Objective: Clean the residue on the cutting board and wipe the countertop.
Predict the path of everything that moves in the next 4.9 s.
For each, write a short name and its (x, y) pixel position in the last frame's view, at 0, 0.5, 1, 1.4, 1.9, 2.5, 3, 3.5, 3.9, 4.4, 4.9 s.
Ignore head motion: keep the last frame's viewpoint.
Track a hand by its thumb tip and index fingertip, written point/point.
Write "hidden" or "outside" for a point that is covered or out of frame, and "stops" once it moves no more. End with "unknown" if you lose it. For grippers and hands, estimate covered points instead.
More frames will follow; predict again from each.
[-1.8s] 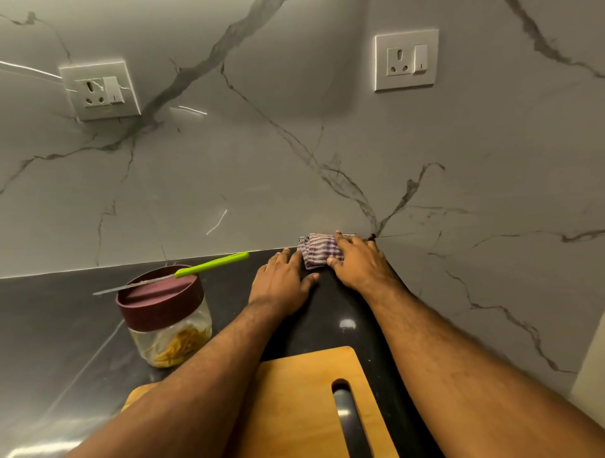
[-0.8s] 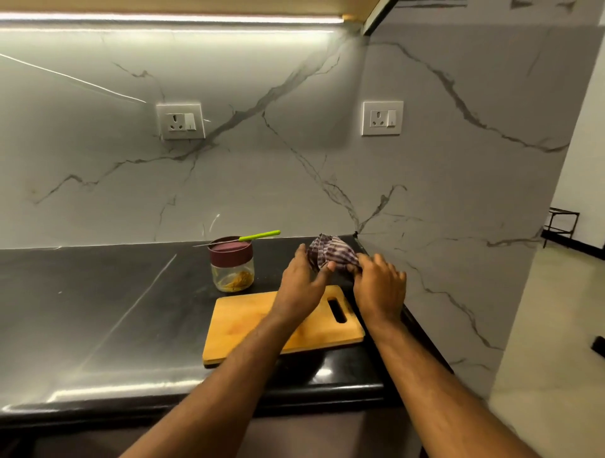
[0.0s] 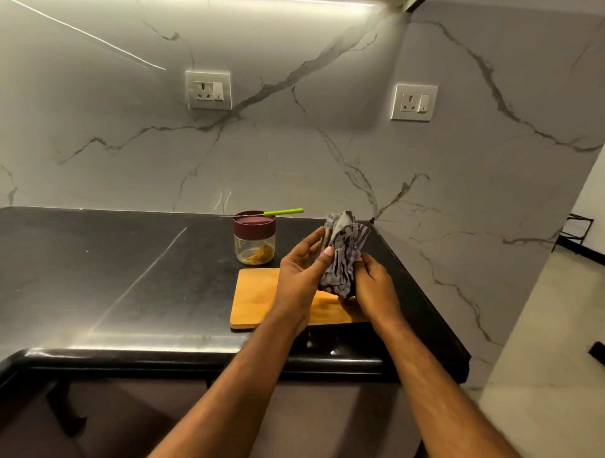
purple checkered cloth: (342, 253) (337, 251) (297, 269) (251, 274) (261, 267) (337, 254) (235, 280) (285, 284) (347, 286) (239, 298) (312, 278)
left hand: (331, 252)/(326, 233) (344, 266)/(332, 243) (276, 265)/(274, 248) (238, 293)/(241, 271) (235, 295)/(239, 273) (236, 296)/(238, 274) (234, 298)/(235, 279) (235, 299)/(251, 285) (234, 303)/(240, 289) (233, 304)/(236, 308) (240, 307)/(260, 290)
right hand: (355, 253)/(343, 259) (337, 259)/(336, 244) (302, 260)/(303, 240) (245, 257)/(259, 254) (264, 261)/(271, 251) (347, 263)/(353, 252) (247, 278)/(249, 269) (293, 293)/(299, 274) (361, 296)/(370, 281) (256, 293)/(250, 279) (320, 286)/(323, 271)

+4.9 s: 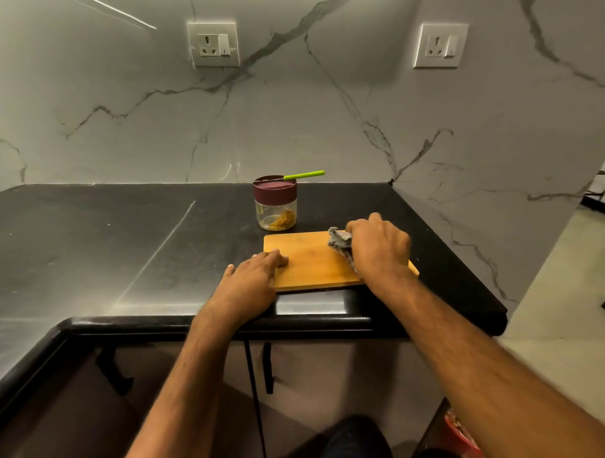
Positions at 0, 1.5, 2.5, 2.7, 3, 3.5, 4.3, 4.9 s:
purple checkered cloth: (340, 241) (401, 242) (396, 257) (396, 264) (397, 264) (342, 263) (173, 285) (177, 274)
wooden cutting board: (333, 261) (333, 261) (333, 261) (344, 264) (330, 257) (247, 269) (94, 299) (118, 280)
left hand: (271, 271)/(289, 255) (296, 256)/(275, 244) (288, 256)/(268, 271) (285, 260)/(267, 265) (269, 249)/(262, 250) (178, 297)/(197, 285) (98, 336)/(108, 328) (112, 305)/(130, 322)
right hand: (350, 248)/(352, 233) (419, 234)/(417, 225) (404, 243)/(417, 249) (410, 254)/(423, 261) (395, 244)/(404, 255) (336, 236)/(338, 250) (165, 264)/(173, 264) (169, 254)/(180, 250)

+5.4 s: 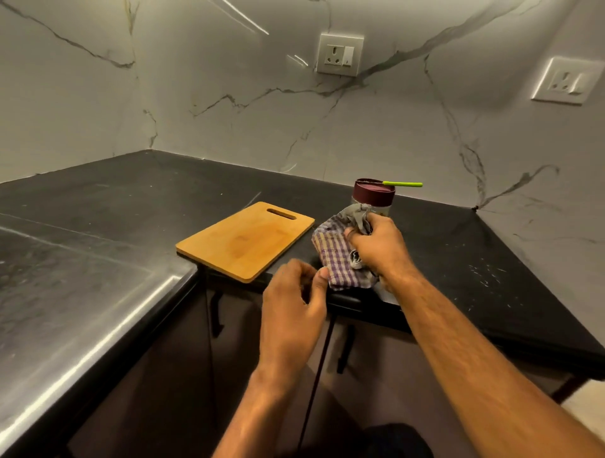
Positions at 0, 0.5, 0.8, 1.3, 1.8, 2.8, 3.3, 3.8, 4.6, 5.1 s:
purple checkered cloth: (340, 247) (326, 248) (327, 249) (409, 259) (503, 278) (364, 237) (403, 237) (482, 252) (537, 245) (485, 268)
left hand: (329, 269)/(322, 278) (314, 252)/(311, 228) (323, 253)/(318, 231) (410, 270)/(399, 247) (509, 295)/(491, 268) (361, 250)/(350, 226) (406, 263)/(401, 234) (482, 278)/(475, 252) (522, 261)/(520, 233) (483, 283)/(478, 256)
right hand: (348, 225)/(348, 216) (319, 242)/(316, 232) (327, 247)/(321, 239) (407, 265)/(402, 253) (497, 297)/(498, 284) (365, 238)/(357, 228) (404, 246)/(401, 238) (484, 265)/(474, 260) (536, 247)/(521, 228) (485, 270)/(486, 263)

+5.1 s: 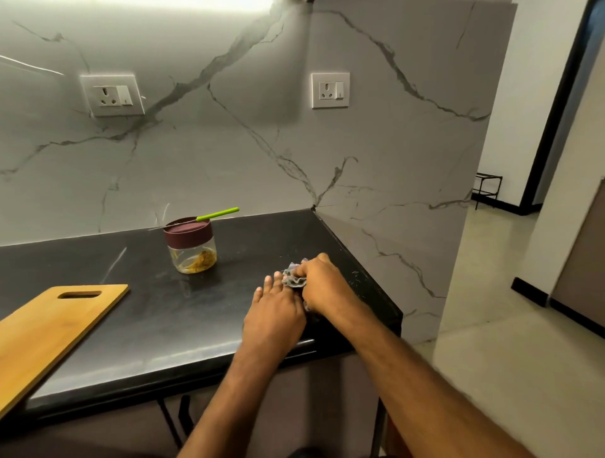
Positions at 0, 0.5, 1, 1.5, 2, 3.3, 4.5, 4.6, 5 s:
purple checkered cloth: (294, 277) (328, 263) (227, 273) (230, 277) (236, 265) (236, 265) (243, 263) (232, 256) (167, 232)
glass jar with maroon lid: (190, 246) (190, 246) (190, 246) (190, 246) (190, 236) (20, 323) outside stops
green-handled knife: (198, 218) (198, 218) (198, 218) (198, 218) (196, 212) (62, 282) (82, 249) stops
left hand: (296, 292)/(291, 265) (338, 287)/(328, 263) (220, 288)/(211, 268) (212, 281)/(200, 269) (199, 226)/(136, 196) (54, 278)/outside (230, 276)/(221, 259) (222, 265)/(216, 256) (168, 251)/(164, 243)
right hand: (297, 278)/(299, 269) (336, 264)/(327, 246) (228, 274)/(220, 255) (226, 263)/(236, 262) (208, 212)/(201, 196) (75, 293)/(66, 289) (243, 272)/(270, 248) (233, 262)/(247, 241) (173, 239)/(171, 220)

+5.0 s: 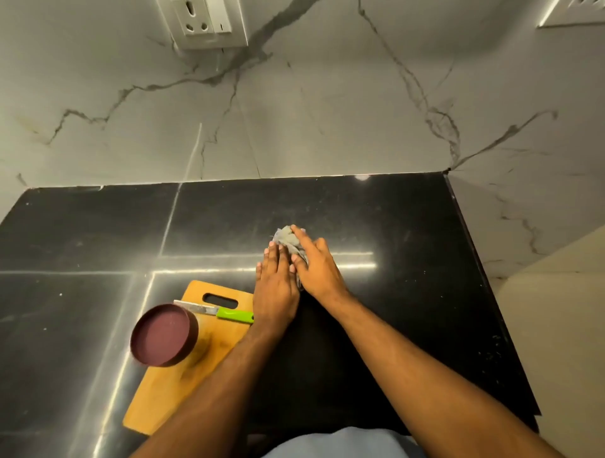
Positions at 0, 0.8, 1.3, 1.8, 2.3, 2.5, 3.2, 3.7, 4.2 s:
purple checkered cloth: (288, 244) (415, 249) (498, 314) (409, 241) (300, 197) (299, 197) (375, 201) (420, 271) (463, 339)
left hand: (290, 265)/(281, 244) (408, 275)/(408, 245) (483, 346)/(491, 311) (389, 265)/(392, 230) (289, 219)/(285, 197) (286, 213)/(285, 193) (355, 214)/(361, 193) (397, 286)/(403, 259) (446, 376)/(446, 352)
right hand: (296, 258)/(292, 230) (422, 246)/(417, 257) (488, 318)/(491, 312) (409, 254)/(414, 229) (309, 204)/(312, 192) (302, 190)/(311, 196) (380, 206)/(382, 200) (420, 292)/(425, 270) (482, 367)/(473, 337)

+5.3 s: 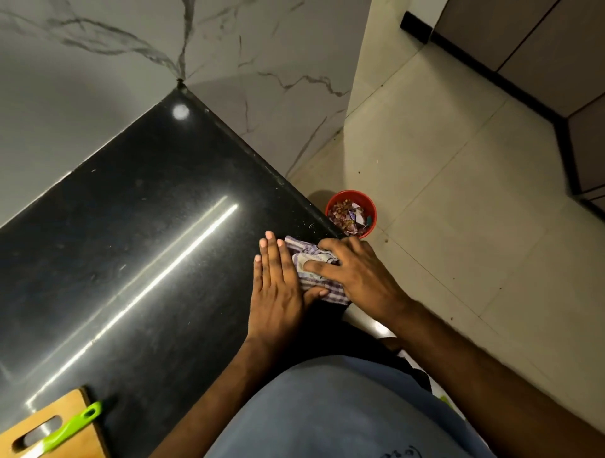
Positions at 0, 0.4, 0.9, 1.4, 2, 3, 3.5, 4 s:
purple checkered cloth: (314, 267) (336, 184) (263, 223) (337, 160) (169, 213) (226, 165) (242, 131) (23, 201)
left hand: (322, 283)/(277, 244) (337, 205)/(297, 165) (281, 260)/(241, 219) (338, 194)/(326, 157) (183, 245)/(138, 215) (232, 206)/(224, 179) (256, 193)/(248, 158) (88, 243)/(62, 221)
right hand: (314, 277)/(311, 250) (348, 209)/(336, 184) (281, 245)/(257, 224) (336, 190)/(325, 160) (190, 218)/(163, 198) (239, 190)/(229, 166) (249, 170)/(231, 134) (38, 229)/(16, 214)

